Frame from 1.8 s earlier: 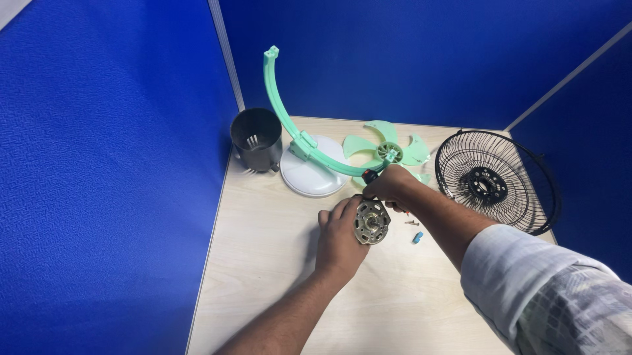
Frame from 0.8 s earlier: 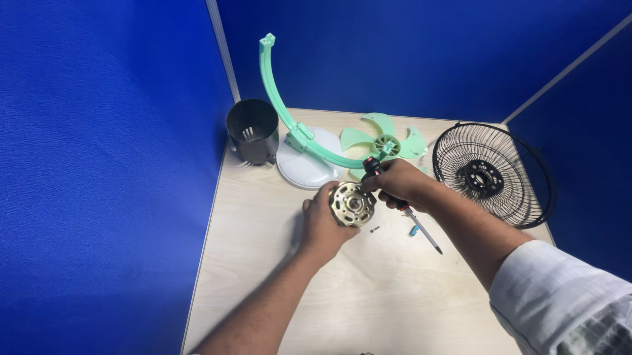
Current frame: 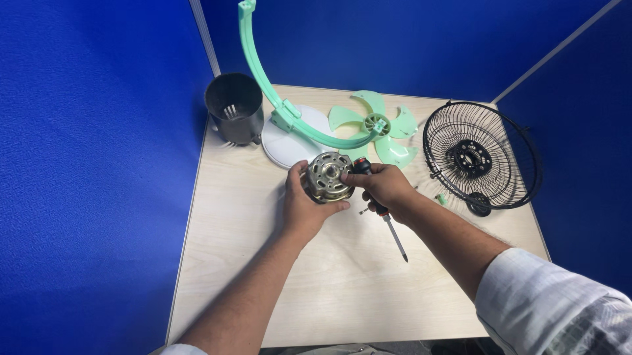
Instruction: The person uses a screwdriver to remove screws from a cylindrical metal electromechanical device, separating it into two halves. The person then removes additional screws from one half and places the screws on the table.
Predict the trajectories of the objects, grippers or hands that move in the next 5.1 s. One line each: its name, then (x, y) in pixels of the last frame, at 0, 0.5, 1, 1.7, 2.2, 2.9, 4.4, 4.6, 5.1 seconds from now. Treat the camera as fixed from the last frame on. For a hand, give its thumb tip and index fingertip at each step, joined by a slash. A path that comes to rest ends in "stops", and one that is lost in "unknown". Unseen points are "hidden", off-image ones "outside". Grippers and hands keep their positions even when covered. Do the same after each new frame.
cylindrical metal fan motor: (330, 177) (328, 192) (337, 187) (340, 187) (343, 187) (346, 189) (340, 184) stops
black and red screwdriver: (380, 207) (382, 181) (398, 180) (379, 183) (381, 179) (386, 190) stops
left hand: (347, 206)/(304, 162) (351, 218)/(312, 170) (356, 213)/(327, 167) (358, 212)/(333, 169) (359, 214)/(333, 168) (361, 215)/(335, 168) (356, 210)/(332, 166) (355, 209)/(331, 166) (354, 208)/(318, 160)
right hand: (342, 179)/(354, 188) (362, 158)/(371, 176) (384, 187)/(382, 172) (370, 195)/(366, 180) (373, 194)/(388, 175) (377, 198)/(391, 183) (381, 195)/(383, 177) (378, 195)/(390, 164) (394, 204)/(388, 175)

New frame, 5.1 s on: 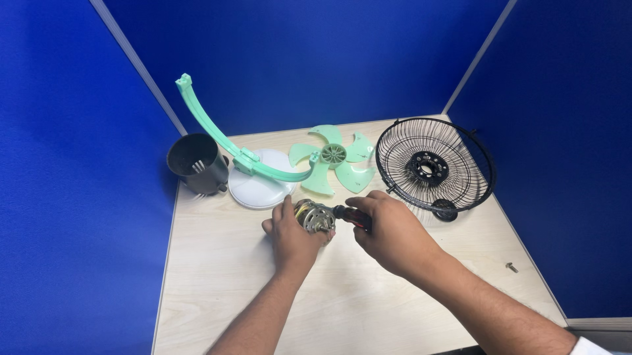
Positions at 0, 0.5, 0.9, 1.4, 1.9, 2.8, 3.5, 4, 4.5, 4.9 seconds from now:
cylindrical metal fan motor: (314, 217) (303, 215) (290, 190) (298, 196) (308, 220) (302, 232) stops
black and red screwdriver: (348, 214) (348, 221) (368, 222) (372, 222) (364, 227) (338, 229) (343, 234) (340, 232) (342, 230) (339, 225)
left hand: (332, 238)/(289, 199) (315, 233)/(288, 197) (289, 204)/(298, 182) (306, 220)/(292, 182) (324, 238)/(290, 205) (319, 250)/(286, 217) (324, 247)/(289, 215) stops
right hand: (358, 230)/(349, 203) (362, 241)/(359, 218) (394, 230)/(378, 230) (396, 228)/(378, 232) (377, 227)/(371, 240) (348, 232)/(351, 234) (354, 240)/(357, 240) (348, 243)/(352, 231) (363, 213)/(351, 235) (345, 232)/(339, 209)

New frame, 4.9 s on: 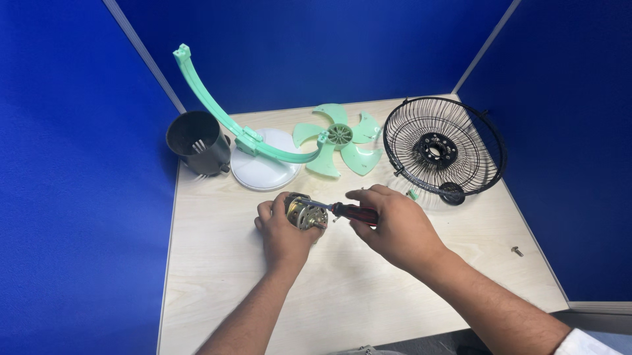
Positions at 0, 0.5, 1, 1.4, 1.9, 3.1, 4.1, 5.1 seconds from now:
right hand: (348, 218)/(342, 193) (353, 216)/(357, 195) (356, 204)/(360, 209) (355, 216)/(355, 190) (356, 196)/(358, 194) (352, 212)/(351, 185) (361, 191)/(366, 190) (354, 205)/(363, 177)

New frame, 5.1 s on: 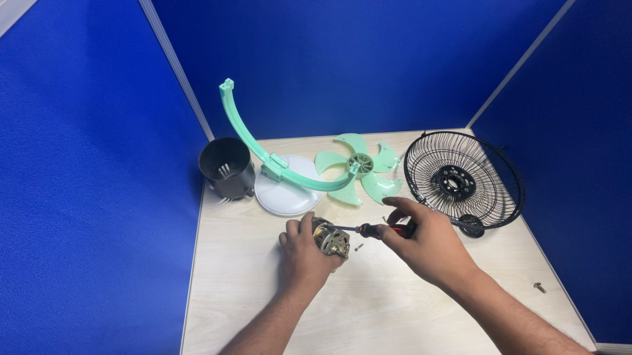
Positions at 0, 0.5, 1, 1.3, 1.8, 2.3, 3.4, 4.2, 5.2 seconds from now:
right hand: (377, 228)/(385, 201) (377, 230)/(380, 206) (389, 231)/(391, 212) (390, 231)/(391, 209) (385, 233)/(388, 200) (378, 235)/(383, 209) (386, 231)/(386, 224) (383, 237)/(385, 226) (374, 244)/(380, 223)

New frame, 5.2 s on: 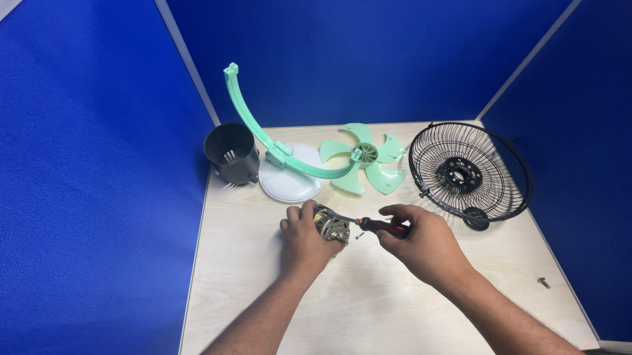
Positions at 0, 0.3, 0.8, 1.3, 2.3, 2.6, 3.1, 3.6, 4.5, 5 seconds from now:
black and red screwdriver: (368, 225) (368, 227) (368, 227) (367, 228) (370, 228) (371, 230) (370, 233) (370, 235) (385, 229) (365, 222)
right hand: (376, 234)/(384, 214) (384, 222)/(390, 221) (378, 237)/(388, 220) (383, 219)/(385, 232) (374, 238)/(383, 224) (390, 224)/(389, 229) (380, 240)/(384, 229) (381, 244)/(382, 235) (394, 243)/(400, 227) (374, 216)/(370, 233)

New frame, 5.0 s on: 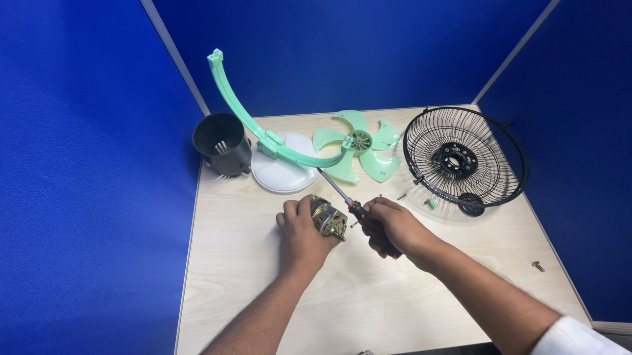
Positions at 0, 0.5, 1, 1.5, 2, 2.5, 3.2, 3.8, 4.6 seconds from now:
black and red screwdriver: (359, 212) (331, 184) (318, 186) (319, 181) (335, 195) (350, 196) (387, 207) (385, 181) (365, 216)
long metal screw: hidden hidden hidden hidden hidden hidden (377, 215) (370, 194) (347, 196)
left hand: (339, 243)/(310, 199) (341, 239)/(312, 202) (340, 236)/(311, 203) (341, 239)/(313, 203) (342, 241)/(313, 200) (342, 246)/(332, 203) (331, 244)/(327, 199) (342, 247)/(304, 198) (330, 228)/(297, 202)
right hand: (368, 206)/(365, 223) (326, 209)/(336, 198) (316, 205)/(325, 197) (323, 208)/(329, 195) (331, 217)/(344, 213) (343, 212)/(350, 215) (381, 223)/(384, 226) (375, 194)/(379, 197) (358, 232)/(363, 233)

